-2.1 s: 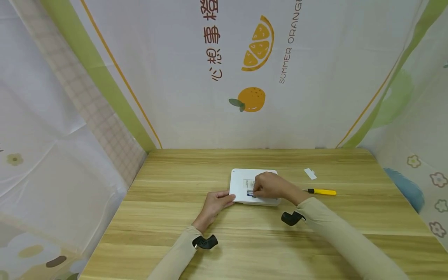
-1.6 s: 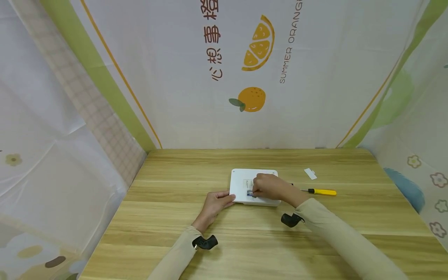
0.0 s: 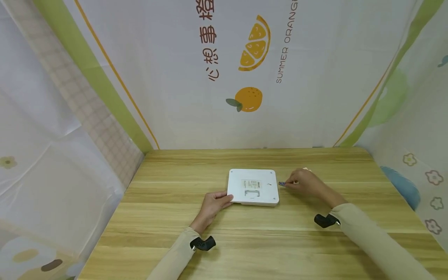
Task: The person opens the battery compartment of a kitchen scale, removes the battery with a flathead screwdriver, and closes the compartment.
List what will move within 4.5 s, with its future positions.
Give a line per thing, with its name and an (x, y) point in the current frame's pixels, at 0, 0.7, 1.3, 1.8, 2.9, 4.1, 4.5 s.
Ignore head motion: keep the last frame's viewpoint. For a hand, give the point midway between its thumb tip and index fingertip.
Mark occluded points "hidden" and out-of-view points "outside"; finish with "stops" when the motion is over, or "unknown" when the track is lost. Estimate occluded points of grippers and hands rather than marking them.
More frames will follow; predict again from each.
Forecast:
white battery compartment cover: (306, 169) (306, 169) (307, 170) (307, 173) (293, 161) (250, 192) (249, 193)
right hand: (283, 187) (282, 189) (299, 169) (305, 171) (293, 165) (248, 198) (247, 198)

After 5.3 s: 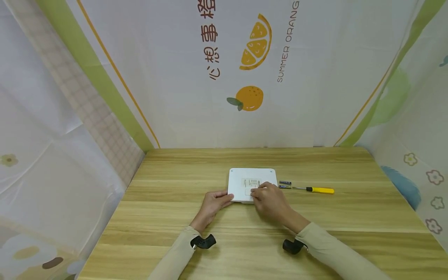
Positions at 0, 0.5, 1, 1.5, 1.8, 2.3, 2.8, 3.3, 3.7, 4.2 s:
white kitchen scale: (253, 185) (253, 186) (253, 186) (253, 186) (254, 185) (251, 178) (251, 173) (253, 177) (255, 183) (258, 196)
left hand: (229, 194) (229, 194) (229, 194) (229, 195) (229, 194) (227, 190) (227, 186) (225, 187) (223, 187) (228, 195)
right hand: (248, 197) (251, 194) (275, 193) (272, 197) (272, 198) (270, 191) (272, 186) (269, 184) (275, 189) (277, 187)

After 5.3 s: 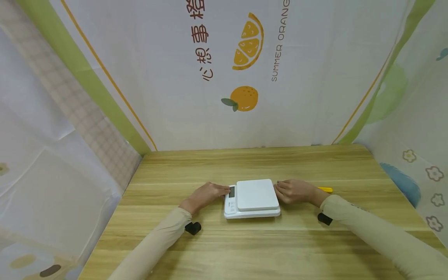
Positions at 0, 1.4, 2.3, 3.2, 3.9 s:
left hand: (224, 196) (223, 199) (226, 195) (219, 205) (228, 210)
right hand: (272, 190) (273, 190) (271, 220) (271, 199) (261, 180)

